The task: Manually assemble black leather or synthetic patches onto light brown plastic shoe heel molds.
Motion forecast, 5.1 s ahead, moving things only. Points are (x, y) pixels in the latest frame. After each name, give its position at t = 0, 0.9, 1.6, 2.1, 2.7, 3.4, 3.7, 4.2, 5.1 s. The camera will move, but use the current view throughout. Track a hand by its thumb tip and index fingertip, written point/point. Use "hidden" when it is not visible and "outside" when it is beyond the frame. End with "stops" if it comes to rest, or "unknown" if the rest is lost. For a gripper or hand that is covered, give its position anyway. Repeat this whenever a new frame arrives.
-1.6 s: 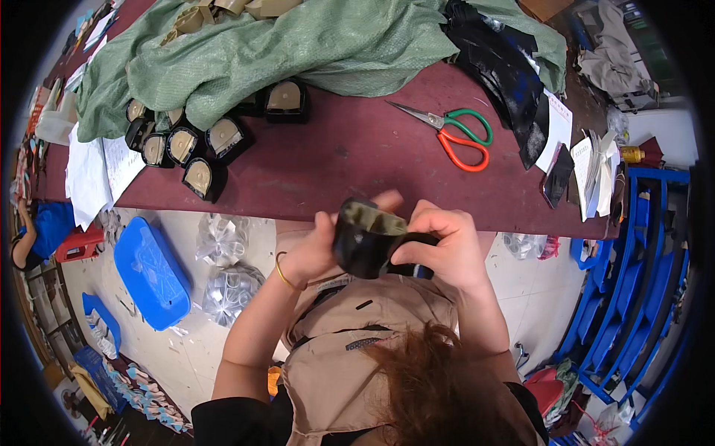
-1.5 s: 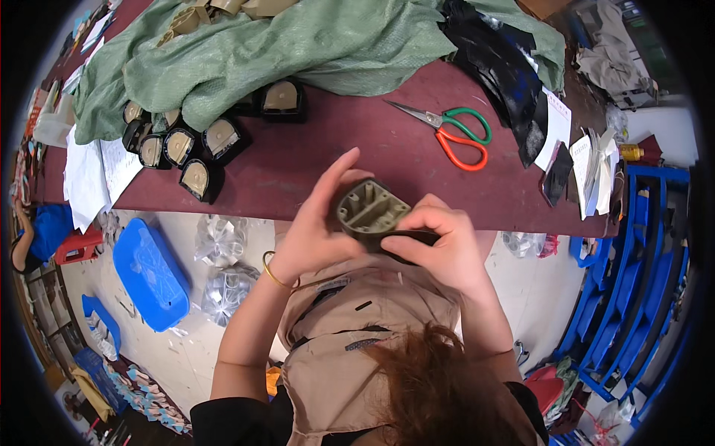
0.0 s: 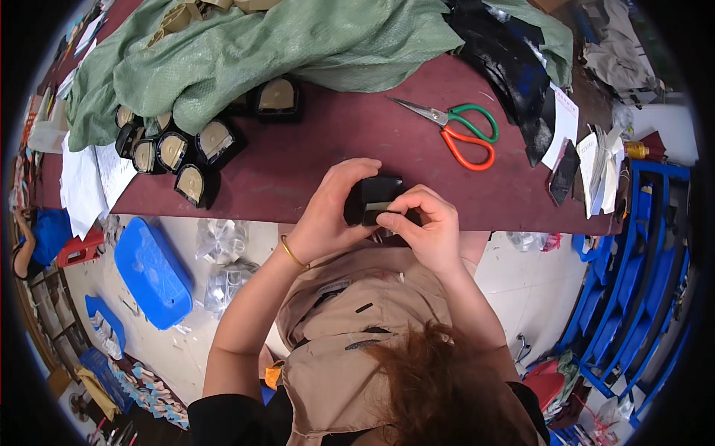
light brown plastic heel mold: (374, 201) (380, 162) (376, 167) (372, 172) (383, 168) (369, 151) (369, 154) (370, 149) (398, 183)
black leather patch: (378, 187) (381, 186) (369, 191) (361, 196) (402, 195) (372, 176) (374, 174) (378, 172) (393, 206)
left hand: (375, 223)/(376, 172) (375, 172)/(378, 137) (379, 184)/(369, 144) (334, 153)/(386, 152) (352, 147)/(382, 136) (334, 147)/(360, 124) (351, 148)/(357, 124) (368, 158)/(356, 126) (395, 177)/(396, 142)
right hand: (382, 216)/(391, 209) (387, 169)/(407, 115) (377, 184)/(388, 134) (363, 221)/(364, 140) (374, 199)/(391, 134) (361, 181)/(384, 118) (383, 154)/(375, 121) (378, 159)/(375, 122) (400, 151)/(398, 152)

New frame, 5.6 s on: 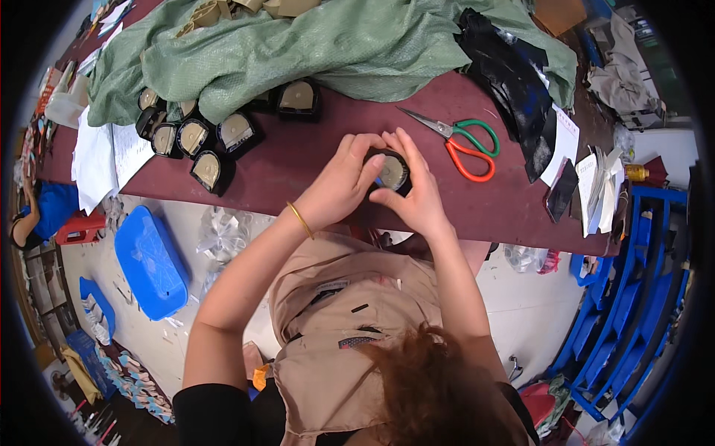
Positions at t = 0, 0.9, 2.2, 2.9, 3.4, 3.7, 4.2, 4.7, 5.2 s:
light brown plastic heel mold: (390, 173) (373, 170) (378, 161) (391, 124) (377, 143) (285, 143) stops
black leather patch: (402, 188) (385, 191) (359, 161) (362, 130) (364, 144) (284, 154) stops
black leather patch: hidden hidden hidden hidden hidden hidden (525, 121) (463, 151) (460, 163)
left hand: (380, 160)/(380, 143) (348, 169)/(354, 150) (353, 184)/(359, 142) (318, 153)/(314, 135) (325, 176)/(317, 159) (323, 181)/(318, 171) (325, 178)/(324, 174) (431, 153)/(424, 143) (412, 274)/(411, 271)
right hand: (368, 199)/(401, 129) (371, 196)/(384, 141) (374, 184)/(390, 131) (427, 99)/(370, 109) (359, 171)/(374, 122) (333, 114)/(336, 79) (514, 118)/(528, 113) (490, 141)/(489, 142) (475, 120)/(468, 118)

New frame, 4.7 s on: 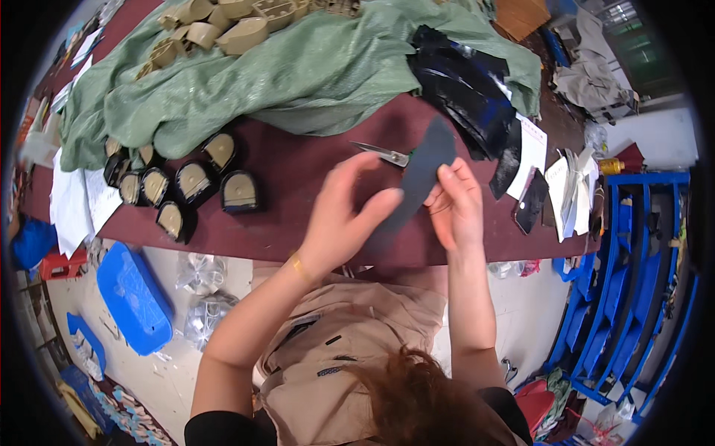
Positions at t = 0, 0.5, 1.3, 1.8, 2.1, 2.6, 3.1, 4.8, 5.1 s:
light brown plastic heel mold: hidden hidden (247, 30) (202, 33) (387, 231) (352, 234) (319, 220) (320, 247) (317, 276)
black leather patch: (416, 181) (412, 196) (388, 208) (401, 246) (415, 300) (387, 326) (414, 244) (341, 278) (342, 303)
left hand: (379, 190)/(372, 180) (377, 306)/(376, 303) (266, 32)/(237, 31) (172, 51)/(177, 40) (345, 234)/(348, 191) (342, 237)/(326, 195) (271, 223)/(307, 185) (308, 270)/(327, 214) (281, 310)/(347, 244)
right hand: (443, 167)/(443, 168) (424, 150)/(418, 147) (406, 186)/(393, 176) (424, 208)/(418, 189) (443, 237)/(433, 232) (384, 298)/(381, 286) (405, 244)/(407, 232) (355, 286)/(364, 268) (363, 279)/(370, 258)

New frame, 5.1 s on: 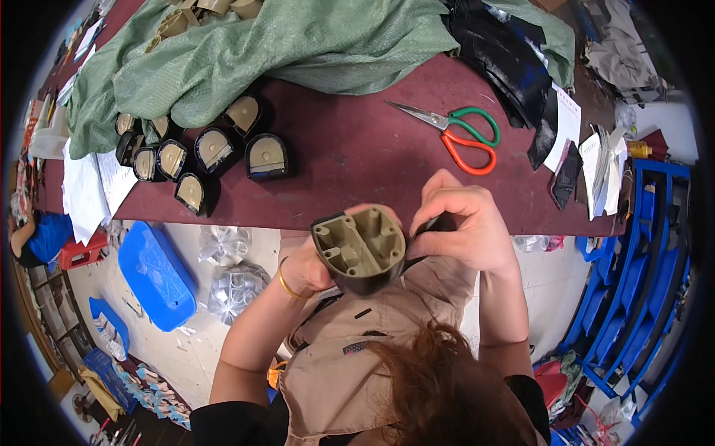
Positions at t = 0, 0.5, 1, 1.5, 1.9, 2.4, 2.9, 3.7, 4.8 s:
light brown plastic heel mold: (360, 245) (355, 211) (388, 219) (403, 213) (359, 164) (368, 175) (365, 185) (375, 182) (367, 163)
black leather patch: (385, 275) (394, 236) (391, 200) (428, 206) (370, 210) (380, 209) (359, 215) (400, 204) (375, 189)
left hand: (322, 284)/(390, 210) (376, 248)/(334, 150) (380, 246)/(382, 181) (385, 229)/(418, 187) (360, 177)/(346, 143) (373, 193)/(358, 149) (341, 180)/(375, 164) (314, 135)/(379, 141) (360, 166)/(359, 137)
right hand: (407, 249)/(417, 226) (402, 239)/(411, 222) (392, 239)/(405, 232) (400, 227)/(418, 144) (368, 170)/(375, 129) (369, 178)/(377, 137) (362, 243)/(354, 145) (365, 211)/(390, 141) (383, 170)/(379, 130)

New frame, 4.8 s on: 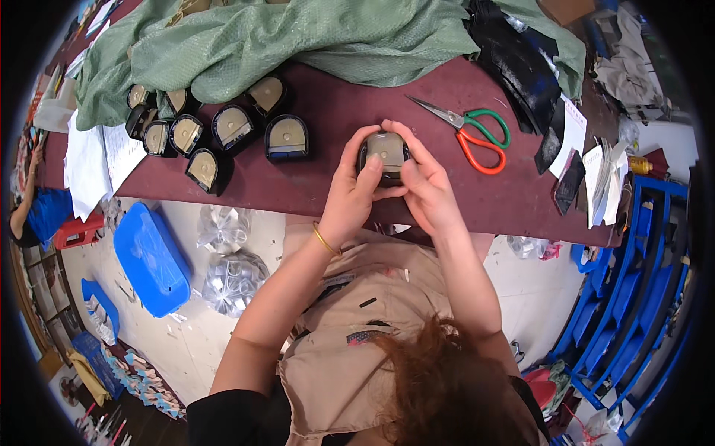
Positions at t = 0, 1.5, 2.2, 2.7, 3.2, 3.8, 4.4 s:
light brown plastic heel mold: (383, 154) (400, 159) (401, 164) (403, 164) (381, 124) (323, 84) (323, 84)
black leather patch: (390, 180) (400, 177) (381, 173) (401, 185) (372, 135) (318, 101) (318, 101)
black leather patch: hidden hidden hidden hidden hidden (525, 102) (458, 140)
left hand: (376, 156)/(376, 128) (384, 134)/(387, 129) (400, 190)/(392, 135) (396, 185)/(393, 136) (383, 208)/(374, 193) (374, 190)/(369, 186) (444, 148)/(436, 153)
right hand: (400, 161)/(397, 123) (392, 182)/(410, 135) (409, 142)/(405, 136) (403, 200)/(404, 136) (366, 143)/(392, 92) (521, 91)/(526, 81) (482, 109)/(477, 102)

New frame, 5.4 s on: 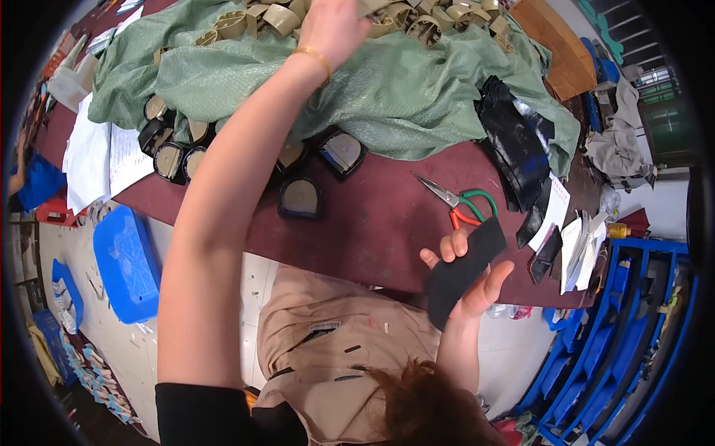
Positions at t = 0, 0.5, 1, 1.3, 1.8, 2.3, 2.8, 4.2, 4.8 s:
light brown plastic heel mold: (363, 9) (428, 233) (381, 236) (393, 245) (395, 244) (372, 246) (389, 277) (397, 280) (402, 285)
black leather patch: (464, 271) (427, 298) (427, 308) (408, 295) (412, 272) (395, 284) (387, 302) (404, 262) (418, 291)
left hand: (357, 13)/outside (392, 249)/(402, 227) (339, 209)/(383, 200) (360, 231)/(373, 199) (364, 243)/(387, 209) (354, 245)/(358, 201) (335, 294)/(392, 242) (385, 310)/(401, 241) (382, 288)/(422, 247)
right hand: (506, 259)/(475, 240) (469, 268)/(469, 257) (439, 311)/(440, 298) (413, 292)/(419, 285) (414, 264)/(422, 261) (410, 294)/(424, 276) (394, 309)/(406, 296) (403, 300)/(415, 289) (406, 281)/(425, 215)

